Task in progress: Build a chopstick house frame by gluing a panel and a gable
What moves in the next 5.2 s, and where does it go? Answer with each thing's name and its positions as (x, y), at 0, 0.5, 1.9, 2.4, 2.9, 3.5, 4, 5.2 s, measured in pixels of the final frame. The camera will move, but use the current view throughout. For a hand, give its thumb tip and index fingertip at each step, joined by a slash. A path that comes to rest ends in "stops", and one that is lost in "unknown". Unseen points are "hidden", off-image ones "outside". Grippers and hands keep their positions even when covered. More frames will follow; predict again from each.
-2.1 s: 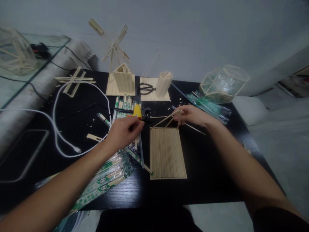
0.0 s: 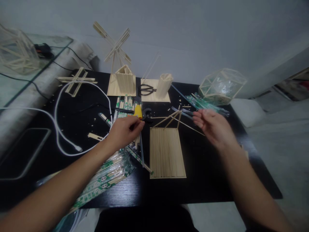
left hand: (143, 123)/(136, 131) (143, 123)/(136, 131) (135, 115)/(131, 122) (135, 116)/(132, 121) (136, 117)/(134, 121) (137, 117)/(134, 122) (137, 117)/(135, 122) (151, 136)/(156, 134)
right hand: (201, 109)/(200, 113) (195, 111)/(194, 115) (198, 111)/(194, 118) (199, 112)/(194, 119) (193, 114)/(193, 118) (187, 118)/(190, 112) (169, 118)/(174, 103) (159, 130)/(160, 123)

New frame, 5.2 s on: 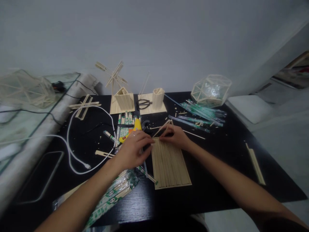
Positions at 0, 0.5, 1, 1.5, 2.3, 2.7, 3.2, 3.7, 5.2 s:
left hand: (151, 146)/(155, 144) (161, 154)/(166, 139) (161, 154)/(165, 141) (160, 160)/(167, 148) (161, 170)/(172, 159) (161, 170)/(173, 159) (162, 164)/(170, 157) (161, 158)/(165, 153) (157, 149)/(161, 143)
right hand: (159, 139)/(160, 133) (162, 139)/(159, 131) (161, 140)/(158, 132) (164, 138)/(163, 132) (165, 136)/(162, 136) (171, 126)/(165, 130) (170, 125)/(167, 130) (166, 132)/(164, 138) (194, 101)/(187, 100)

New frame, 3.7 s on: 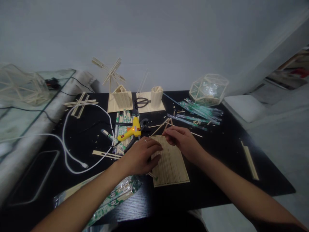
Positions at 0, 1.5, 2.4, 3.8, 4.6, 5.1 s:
chopstick panel with triangular gable: (168, 157) (168, 157) (168, 157) (168, 157) (167, 149) (168, 150)
left hand: (160, 156)/(164, 151) (156, 147)/(160, 141) (155, 146)/(159, 140) (152, 143)/(156, 139) (146, 136)/(149, 132) (144, 135)/(147, 131)
right hand: (165, 130)/(163, 136) (193, 99)/(186, 98) (161, 115)/(164, 118) (165, 114)/(168, 117) (169, 107)/(172, 112) (171, 105)/(174, 110)

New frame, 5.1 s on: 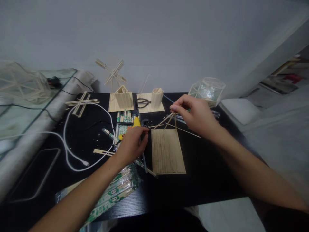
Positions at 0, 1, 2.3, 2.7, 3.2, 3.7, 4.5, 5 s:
yellow hot glue gun: (136, 122) (156, 130) (164, 132) (161, 135) (139, 126) (139, 128) stops
left hand: (145, 134)/(148, 130) (145, 137)/(152, 127) (154, 139)/(161, 129) (149, 140)/(157, 131) (130, 135)/(134, 124) (132, 136)/(135, 127) stops
right hand: (171, 106)/(174, 111) (171, 106)/(175, 110) (171, 106)/(176, 109) (181, 95)/(183, 104) (181, 123)/(185, 126) (181, 125)/(184, 130) (176, 131)/(173, 130) (174, 133)/(171, 133)

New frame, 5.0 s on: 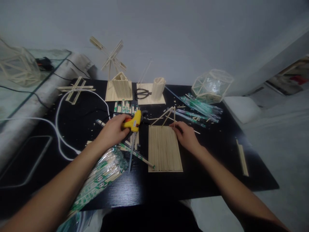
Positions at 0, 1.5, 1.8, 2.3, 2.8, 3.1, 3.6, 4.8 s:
yellow hot glue gun: (135, 121) (135, 121) (123, 110) (118, 111) (110, 108) (100, 105) (104, 110) (103, 111)
black cutting pliers: (143, 119) (143, 119) (143, 119) (143, 119) (143, 119) (143, 119) (143, 119) (140, 96)
single bare chopstick: (183, 126) (180, 124) (183, 118) (185, 118) (183, 118) (182, 118) (184, 118) (197, 116)
left hand: (127, 128)/(132, 120) (127, 128)/(131, 119) (120, 119)/(119, 110) (114, 119)/(113, 111) (105, 116)/(104, 107) (95, 114)/(93, 105) (98, 116)/(95, 104) (129, 111)/(128, 108)
right hand: (173, 127)/(170, 127) (181, 123)/(180, 126) (184, 121)/(183, 122) (184, 119)/(181, 121) (182, 121)/(180, 122) (182, 121)/(180, 122) (183, 121)/(179, 120) (185, 119)/(181, 119)

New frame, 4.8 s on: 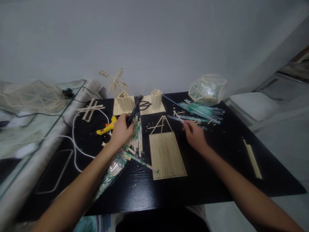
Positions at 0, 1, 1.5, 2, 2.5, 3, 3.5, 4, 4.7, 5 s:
black cutting pliers: (135, 111) (134, 118) (140, 122) (141, 123) (141, 123) (142, 126) (142, 127) (143, 125) (142, 127) (142, 128)
single bare chopstick: (182, 122) (154, 114) (150, 121) (150, 122) (151, 122) (151, 123) (150, 123) (151, 123) (149, 125) (149, 126)
left hand: (132, 123)/(131, 120) (133, 125)/(130, 129) (137, 129)/(136, 127) (137, 130)/(136, 129) (137, 132)/(133, 134) (137, 133)/(135, 133) (136, 134)/(137, 133) (138, 133)/(134, 135) (138, 133)/(138, 132) (137, 134)/(138, 132)
right hand: (184, 124)/(181, 124) (158, 117)/(146, 107) (153, 124)/(141, 116) (153, 123)/(144, 119) (150, 125)/(146, 119) (151, 125)/(147, 123) (151, 126)/(147, 127) (152, 124)/(149, 126) (150, 127)/(148, 130) (150, 127)/(148, 133)

